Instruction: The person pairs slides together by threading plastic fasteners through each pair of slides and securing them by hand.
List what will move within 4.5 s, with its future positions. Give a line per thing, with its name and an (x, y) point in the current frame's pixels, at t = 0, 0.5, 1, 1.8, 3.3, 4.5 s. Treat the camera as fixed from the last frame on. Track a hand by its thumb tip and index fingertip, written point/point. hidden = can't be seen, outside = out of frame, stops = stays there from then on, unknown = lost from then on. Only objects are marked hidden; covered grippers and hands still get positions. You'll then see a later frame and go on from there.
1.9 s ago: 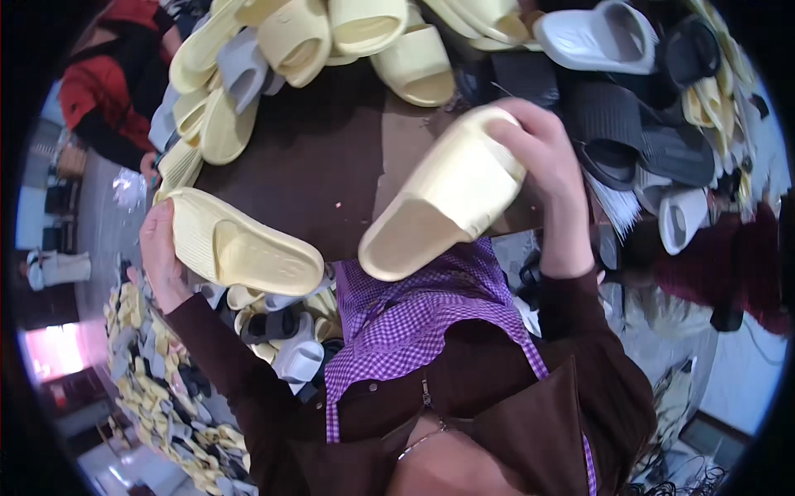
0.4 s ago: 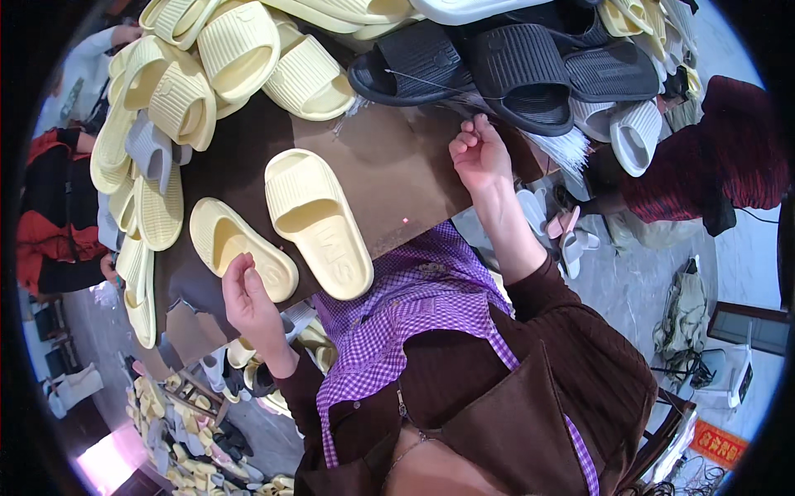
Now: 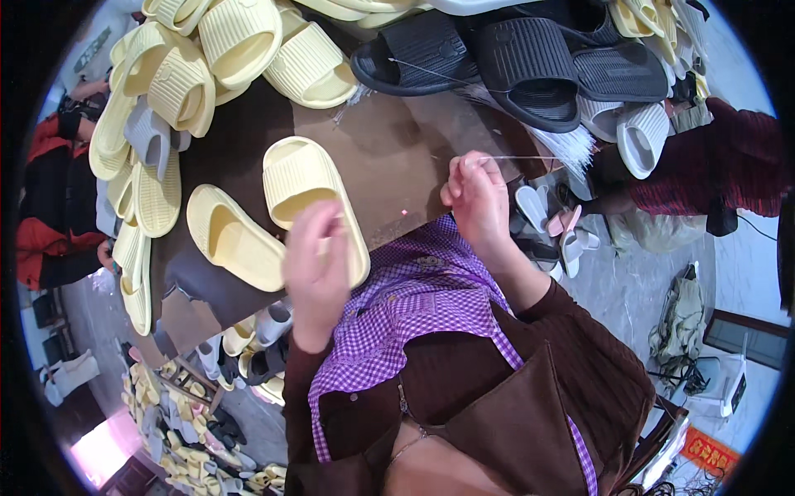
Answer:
pale yellow slide: (313, 208) (313, 208) (313, 208) (313, 208) (314, 188) (296, 205)
thin clear plastic fastener: (512, 157) (462, 171) (404, 176) (281, 283) (272, 199) (289, 211)
left hand: (337, 230)/(334, 207) (420, 210)/(421, 198) (350, 242)/(350, 230) (334, 338)/(325, 326) (258, 206)/(257, 219) (270, 216)/(273, 231)
right hand: (468, 163)/(466, 165) (483, 161)/(476, 162) (420, 169)/(403, 175) (348, 275)/(370, 289) (308, 125)/(298, 118) (323, 206)/(310, 194)

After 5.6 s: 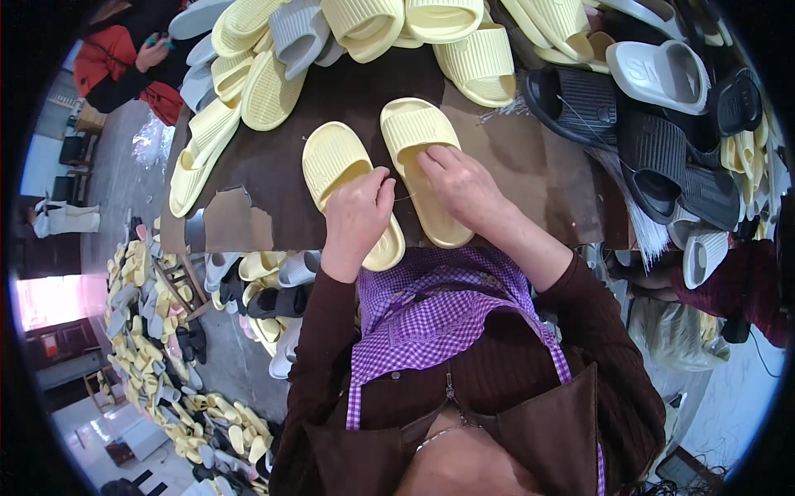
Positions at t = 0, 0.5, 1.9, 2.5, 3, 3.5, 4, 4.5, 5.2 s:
thin clear plastic fastener: (405, 198) (405, 195) (415, 219) (407, 181) (408, 156) (397, 152) (349, 132) (365, 115) (406, 101)
left hand: (389, 183)/(384, 175) (397, 207)/(389, 186) (407, 226)/(402, 221) (403, 190)/(396, 203) (403, 180)/(397, 192) (398, 177)/(389, 187) (398, 181)/(391, 185) (373, 153)/(370, 137) (399, 107)/(403, 106)
right hand: (437, 179)/(427, 164) (436, 174)/(425, 156) (427, 172)/(417, 152) (470, 173)/(455, 146) (426, 87)/(425, 82) (391, 90)/(388, 85) (334, 127)/(332, 126) (371, 99)/(367, 97) (419, 97)/(412, 92)

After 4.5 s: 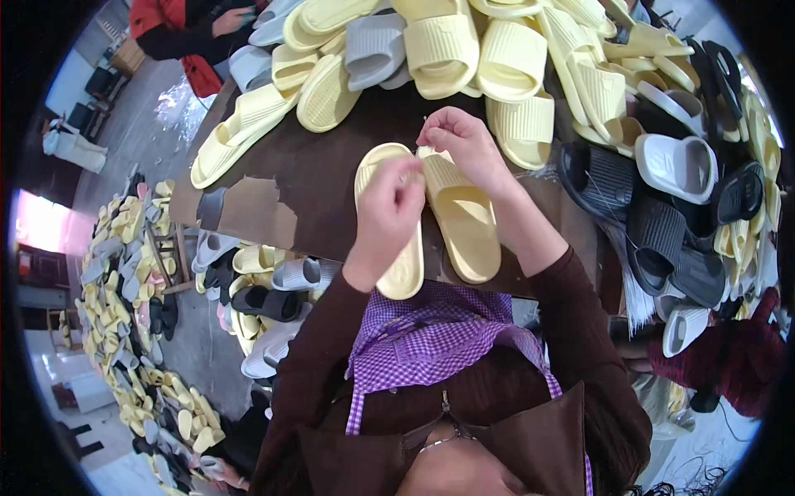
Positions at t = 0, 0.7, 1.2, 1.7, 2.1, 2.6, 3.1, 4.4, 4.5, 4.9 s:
pale yellow slide: (391, 223) (391, 223) (391, 223) (391, 223) (391, 223) (391, 223) (416, 222) (433, 176) (433, 178) (396, 177)
pale yellow slide: (461, 213) (461, 213) (461, 213) (461, 213) (461, 213) (461, 213) (477, 219) (468, 201) (470, 205) (480, 219)
thin clear plastic fastener: (420, 146) (459, 144) (457, 147) (459, 153) (460, 142) hidden hidden hidden hidden hidden
left hand: (421, 183)/(421, 168) (452, 148)/(456, 148) (449, 145)/(453, 147) (454, 151)/(456, 152) (441, 150)/(443, 146) (359, 287)/(357, 285) (394, 277)/(388, 281) (421, 237)/(426, 221) (422, 229)/(429, 216) (388, 249)/(389, 228)
right hand: (427, 133)/(424, 130) (471, 144)/(466, 137) (463, 153)/(462, 146) (466, 155)/(465, 152) (481, 151)/(481, 141) (508, 295)/(510, 287) (492, 274)/(488, 267) (483, 228)/(489, 208) (483, 229)/(488, 209) (497, 241)/(492, 224)

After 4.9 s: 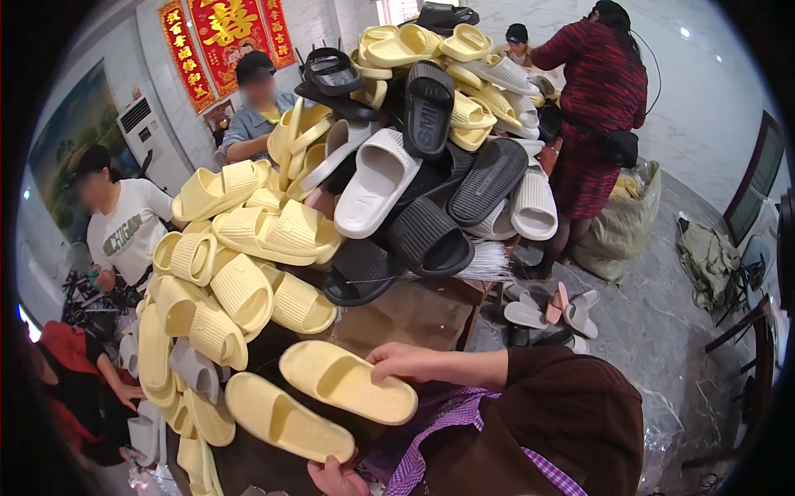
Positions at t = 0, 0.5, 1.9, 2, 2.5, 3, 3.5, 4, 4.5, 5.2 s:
pale yellow slide: (288, 420) (288, 427) (343, 25) (358, 11) (366, 44) stops
pale yellow slide: (348, 382) (323, 385) (397, 8) outside (411, 25) (420, 23) (413, 28) (406, 37) hidden hidden
black slide: hidden hidden hidden hidden hidden hidden hidden hidden (278, 402) (293, 459)
black slide: hidden hidden hidden hidden hidden hidden hidden hidden (263, 411) (259, 482)
left hand: (333, 456)/(323, 445) (365, 438)/(342, 427) (335, 420)/(325, 410) (332, 414)/(323, 405) (318, 397)/(311, 387) (305, 418)/(294, 404) (294, 413)/(282, 400) (275, 392)/(264, 382) (227, 386)/(196, 352) unknown
right hand: (368, 379)/(359, 373) (350, 399)/(341, 385) (405, 11)/(402, 24) outside/(410, 4) (417, 19)/(426, 13) (420, 41)/(430, 26) (416, 39)/(428, 20) (420, 33)/(423, 20) (429, 56)/(422, 36) (357, 424)/(332, 416)

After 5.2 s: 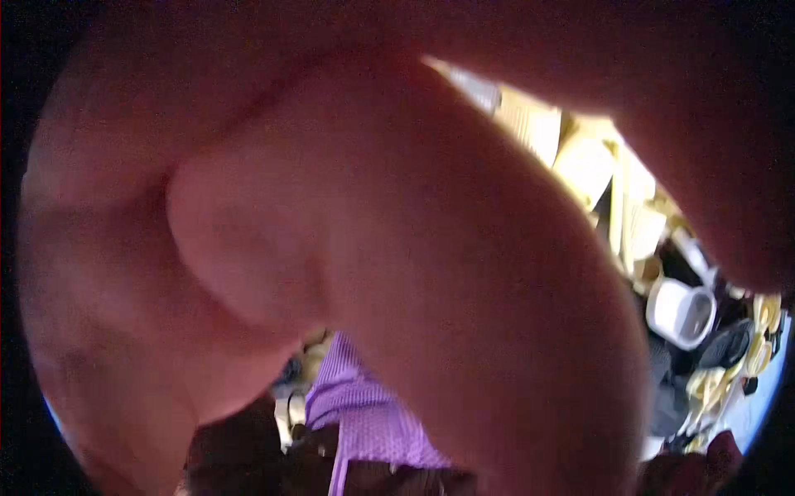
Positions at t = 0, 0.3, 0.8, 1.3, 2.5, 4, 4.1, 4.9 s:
black slide: (407, 273) (368, 264) (404, 271) (504, 267) (487, 284) stops
black slide: (351, 233) (308, 222) (340, 224) (426, 210) (354, 245) (359, 245) (360, 244) (363, 237)
thin clear plastic fastener: hidden hidden hidden hidden hidden (585, 342) (582, 345) (560, 365)
left hand: (104, 161)/(258, 12) (218, 148)/(296, 86) (352, 223)/(328, 177) (426, 235)/(385, 177) (370, 237)/(377, 213) (394, 270)/(402, 250) unknown
right hand: (449, 330)/(454, 300) (432, 301)/(438, 270) (427, 307)/(433, 285) (516, 302)/(512, 291) (565, 339)/(562, 333) (586, 345)/(584, 344) (583, 347)/(580, 346) (564, 368)/(562, 365)

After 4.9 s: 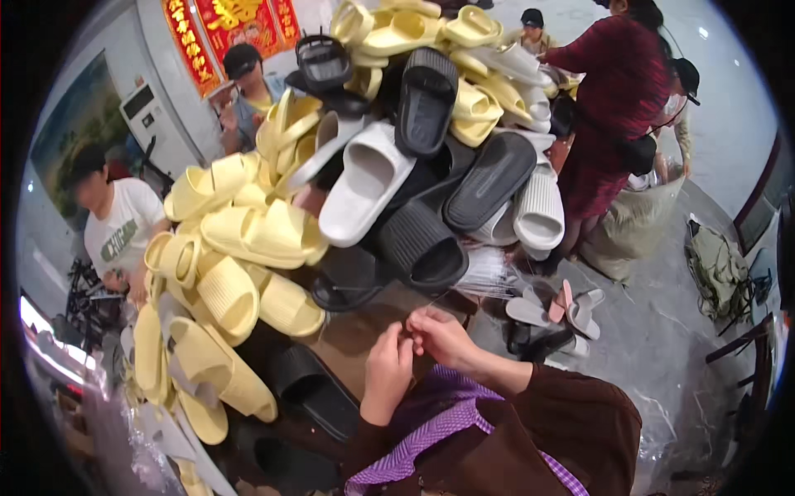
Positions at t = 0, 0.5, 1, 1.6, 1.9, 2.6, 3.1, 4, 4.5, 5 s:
thin clear plastic fastener: (407, 325) (377, 329) (330, 347) (314, 361) (337, 378) (307, 402) (305, 440) (313, 427) (352, 436) (353, 437)
left hand: (404, 342)/(400, 328) (348, 370)/(349, 365) (307, 401)/(313, 396) (327, 406)/(333, 397) (364, 416)/(364, 405) (330, 432)/(338, 427) (286, 446)/(292, 440) (277, 444)/(280, 437) (282, 451)/(283, 441) (271, 456)/(273, 446)
right hand: (415, 317)/(413, 318) (430, 279)/(427, 280) (410, 309)/(406, 312) (367, 406)/(348, 395) (371, 394)/(360, 393) (384, 417)/(390, 424) (335, 417)/(344, 423) (343, 406)/(349, 411) (408, 391)/(410, 397) (410, 395)/(411, 400)

